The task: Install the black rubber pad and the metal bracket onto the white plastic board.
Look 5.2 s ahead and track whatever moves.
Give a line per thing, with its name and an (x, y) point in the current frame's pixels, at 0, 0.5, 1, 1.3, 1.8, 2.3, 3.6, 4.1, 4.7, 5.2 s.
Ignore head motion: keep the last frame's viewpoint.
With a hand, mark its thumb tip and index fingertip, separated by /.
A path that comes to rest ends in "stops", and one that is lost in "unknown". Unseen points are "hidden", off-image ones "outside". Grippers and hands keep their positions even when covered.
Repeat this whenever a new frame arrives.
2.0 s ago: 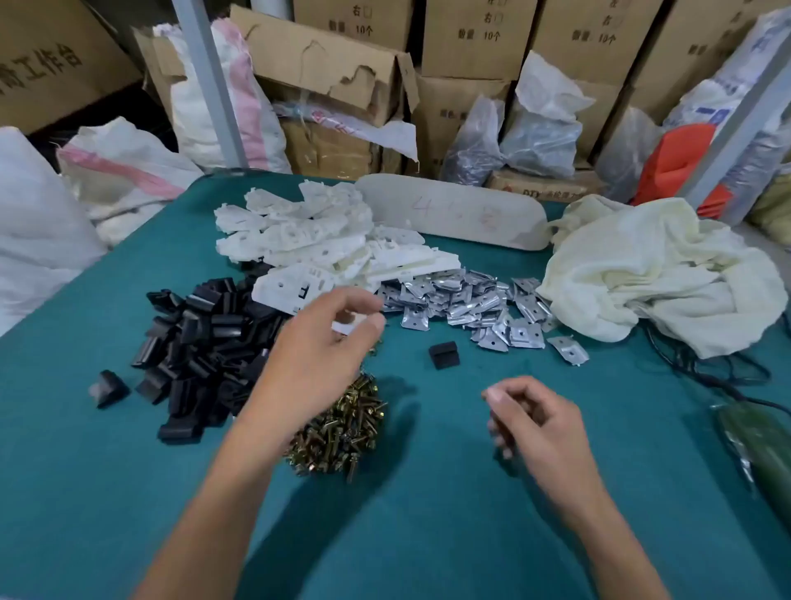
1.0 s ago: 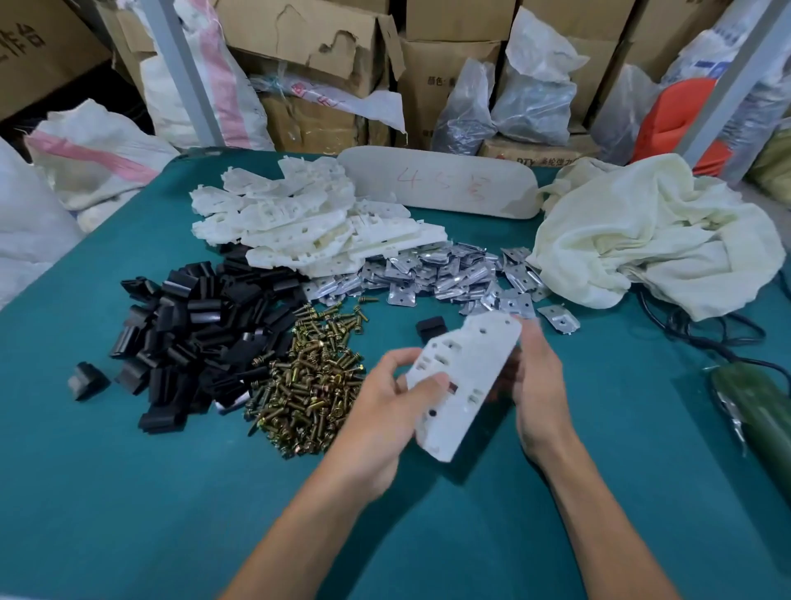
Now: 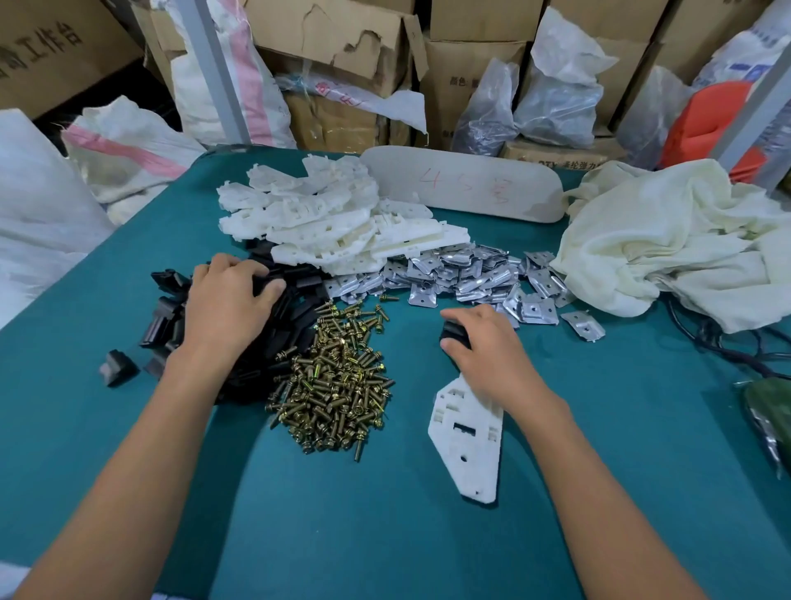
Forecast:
white plastic board: (467, 435) (467, 435) (467, 435) (467, 435) (473, 432) (483, 433) (473, 407) (483, 395) stops
black rubber pad: (454, 333) (529, 356) (530, 362) (527, 364) (525, 359) (527, 351) (488, 356) (486, 367) stops
black rubber pad: (263, 285) (433, 336) (449, 340) (457, 343) (455, 344) (449, 338) (449, 338) (449, 338) (449, 338) (455, 320)
left hand: (278, 280)/(261, 274) (441, 333)/(439, 327) (450, 364)/(455, 353) (446, 347)/(446, 344) (460, 356)/(454, 340) (500, 407)/(459, 335) (484, 375)/(470, 331) (448, 317)/(450, 296) (414, 225)/(428, 229) (442, 275)/(453, 270)
right hand: (445, 337)/(441, 312) (532, 347)/(529, 335) (537, 348)/(528, 337) (534, 349)/(530, 340) (534, 346)/(532, 337) (536, 345)/(533, 336) (484, 356)/(494, 346) (518, 340)/(509, 330) (439, 340)/(375, 348) (482, 244)/(444, 247)

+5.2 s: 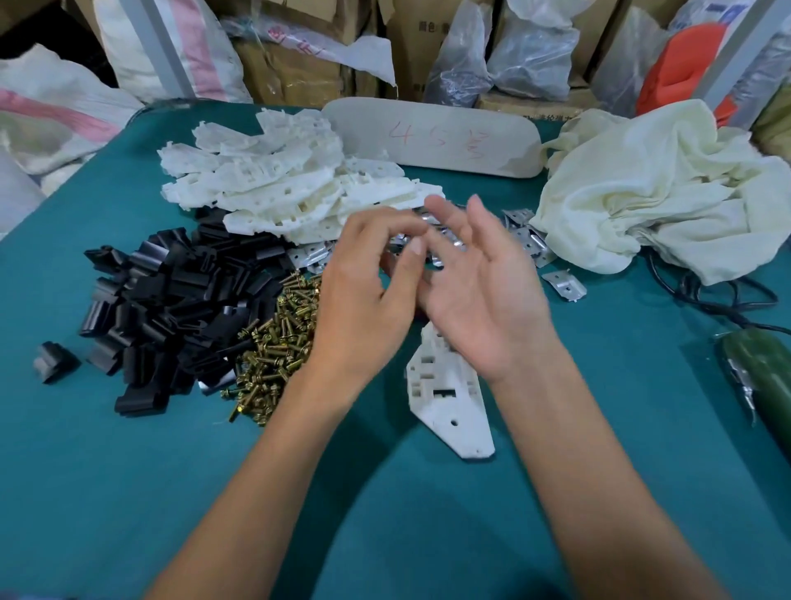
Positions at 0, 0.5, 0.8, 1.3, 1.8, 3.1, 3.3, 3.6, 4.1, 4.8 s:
white plastic board: (447, 396) (453, 387) (450, 368) (425, 297) (422, 305) (464, 392) (465, 399) stops
black rubber pad: (469, 337) (472, 337) (478, 321) (430, 246) (427, 257) (483, 344) (486, 354) (486, 352) (486, 352) hidden
black rubber pad: (431, 288) (436, 274) (532, 305) (483, 338) (465, 345) (484, 439) (487, 439) (485, 446) stops
silver metal bracket: (565, 286) (565, 286) (565, 286) (565, 286) (565, 286) (565, 286) (564, 286) (536, 307) (553, 418) (497, 372)
left hand: (414, 238)/(427, 232) (473, 389)/(424, 317) (466, 363)/(451, 322) (422, 299)/(416, 274) (423, 300)/(414, 285) (448, 347)/(444, 357) (449, 346)/(446, 352) (443, 343)/(441, 329) (492, 440)/(534, 349) (513, 410)/(515, 347)
right hand: (458, 200)/(416, 206) (443, 259)/(426, 252) (543, 300)/(532, 283) (486, 329)/(468, 317) (462, 340)/(467, 320) (552, 298)/(557, 295) (554, 293)/(581, 290) (534, 325)/(546, 306) (544, 377)/(478, 399) (489, 312)/(449, 352)

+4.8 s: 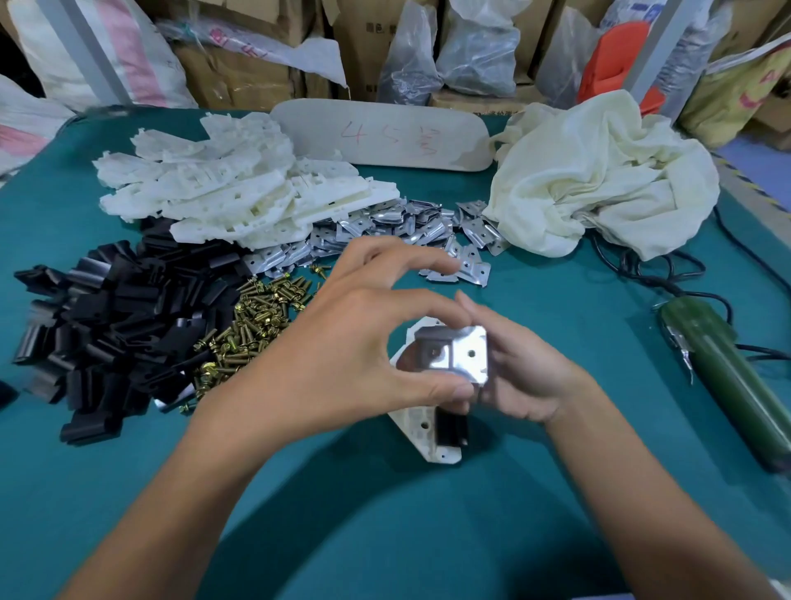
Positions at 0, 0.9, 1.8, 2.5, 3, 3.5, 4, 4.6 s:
white plastic board: (420, 414) (420, 414) (434, 367) (429, 369) (432, 370) (426, 372) (420, 371) (437, 372)
black rubber pad: hidden (456, 343) hidden (464, 316) (462, 313) (459, 314) (457, 313) (452, 325)
black rubber pad: (451, 427) (451, 427) (447, 415) (443, 416) (448, 419) (434, 417) (432, 415) (445, 410)
silver metal bracket: (452, 354) (437, 338) (441, 316) (440, 315) (434, 314) (431, 312) (428, 311) (428, 323)
left hand: (471, 389)/(469, 329) (454, 351)/(445, 317) (441, 321)/(422, 291) (429, 320)/(415, 343) (418, 315)/(422, 341) (410, 310)/(444, 325) (405, 310)/(440, 327) (391, 286)/(376, 282)
right hand: (443, 298)/(407, 340) (472, 323)/(459, 332) (457, 314)/(465, 300) (456, 311)/(461, 300) (457, 313)/(457, 290) (451, 340)/(450, 286) (457, 339)/(452, 285) (453, 328)/(453, 308)

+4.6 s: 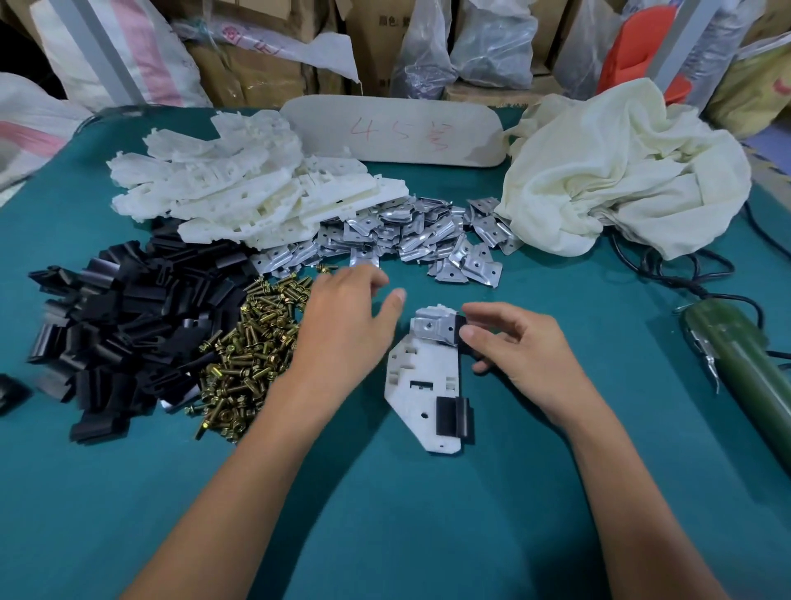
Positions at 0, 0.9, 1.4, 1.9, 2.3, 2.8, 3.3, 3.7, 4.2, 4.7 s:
white plastic board: (424, 381) (424, 381) (424, 381) (424, 381) (424, 381) (433, 278) (419, 289) (418, 292) (418, 290) (408, 294)
black rubber pad: (460, 329) (461, 333) (461, 333) (461, 333) (461, 333) (470, 227) (457, 245) (460, 245) (459, 240) (441, 249)
black rubber pad: (452, 417) (452, 417) (452, 417) (460, 415) (462, 414) (472, 325) (463, 334) (463, 335) (458, 338) (457, 330)
silver metal bracket: (434, 327) (434, 327) (434, 327) (434, 327) (434, 327) (443, 223) (433, 240) (431, 241) (429, 239) (415, 247)
silver metal bracket: (365, 259) (387, 299) (416, 389) (434, 415) (434, 417) (443, 326) (438, 335) (433, 340) stops
left hand: (397, 287)/(383, 283) (386, 324)/(396, 281) (435, 421)/(422, 369) (453, 448)/(438, 384) (454, 461)/(435, 397) (439, 342)/(428, 293) (433, 356)/(411, 312) (425, 360)/(406, 314) (415, 361)/(403, 311) (430, 356)/(423, 320)
right hand: (462, 330)/(462, 310) (476, 315)/(468, 307) (491, 389)/(478, 388) (467, 412)/(459, 404) (455, 414)/(465, 405) (464, 332)/(474, 315) (463, 339)/(466, 326) (462, 345)/(465, 326) (453, 348)/(466, 326) (458, 336)/(457, 321)

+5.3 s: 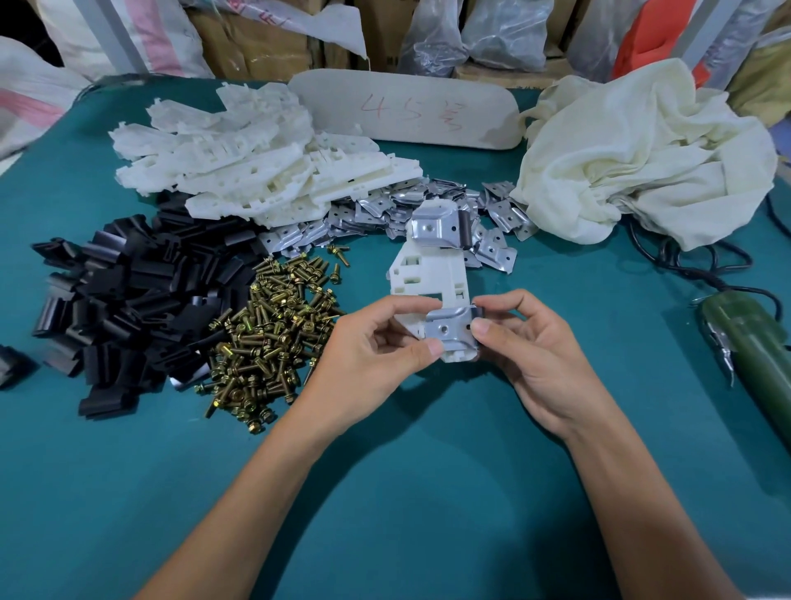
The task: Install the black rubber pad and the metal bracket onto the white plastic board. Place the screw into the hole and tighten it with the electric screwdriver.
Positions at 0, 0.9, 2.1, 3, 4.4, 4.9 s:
white plastic board: (433, 278) (429, 285) (433, 355) stops
black rubber pad: (465, 229) (459, 241) (403, 385) stops
black rubber pad: (477, 319) (476, 315) (494, 385) stops
brass screw: hidden hidden hidden hidden (371, 334) (391, 344)
brass screw: hidden hidden hidden hidden (336, 249) (500, 344)
left hand: (447, 347)/(444, 306) (400, 305)/(417, 294) (442, 306)/(451, 305) (312, 250)/(321, 248) (362, 322)/(375, 332) (381, 322)/(389, 342)
right hand: (477, 325)/(477, 306) (466, 347)/(469, 290) (529, 284)/(521, 282) (321, 254)/(332, 261) (350, 257)/(349, 257) (517, 340)/(503, 336)

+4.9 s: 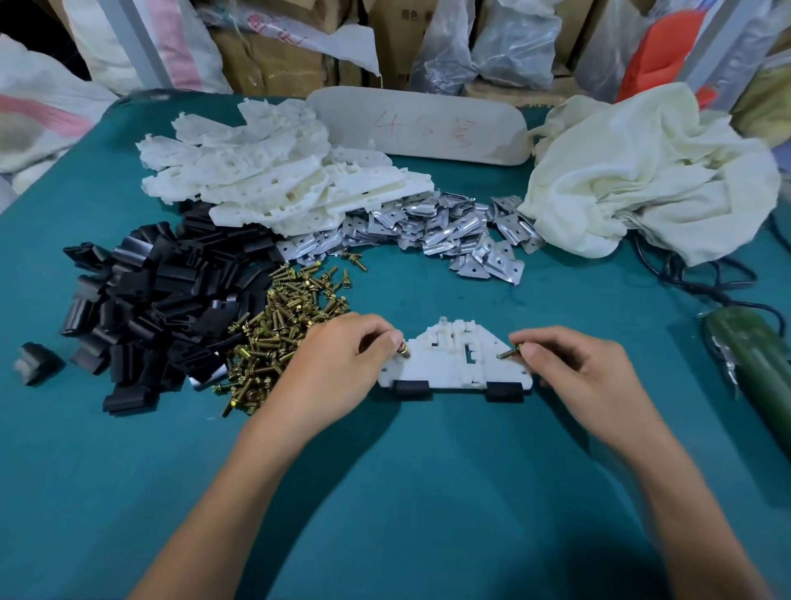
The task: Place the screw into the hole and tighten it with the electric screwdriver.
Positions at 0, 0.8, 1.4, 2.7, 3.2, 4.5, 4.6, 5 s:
white plastic board: (455, 360) (455, 360) (455, 360) (455, 360) (455, 360) (455, 360) (455, 360) (472, 362)
green electric screwdriver: (753, 369) (753, 369) (753, 369) (753, 369) (753, 369) (780, 389) (785, 388) outside
left hand: (393, 329)/(401, 348) (410, 349)/(419, 338) (413, 351)/(420, 314) (415, 350)/(418, 313) (408, 353)/(414, 314) (440, 317)/(444, 319) (441, 328)/(448, 314) (480, 397)/(449, 305)
right hand: (524, 349)/(511, 345) (498, 359)/(498, 350) (497, 358)/(503, 357) (498, 359)/(499, 355) (501, 357)/(496, 351) (744, 391)/(787, 382) (747, 393)/outside outside/(762, 324)

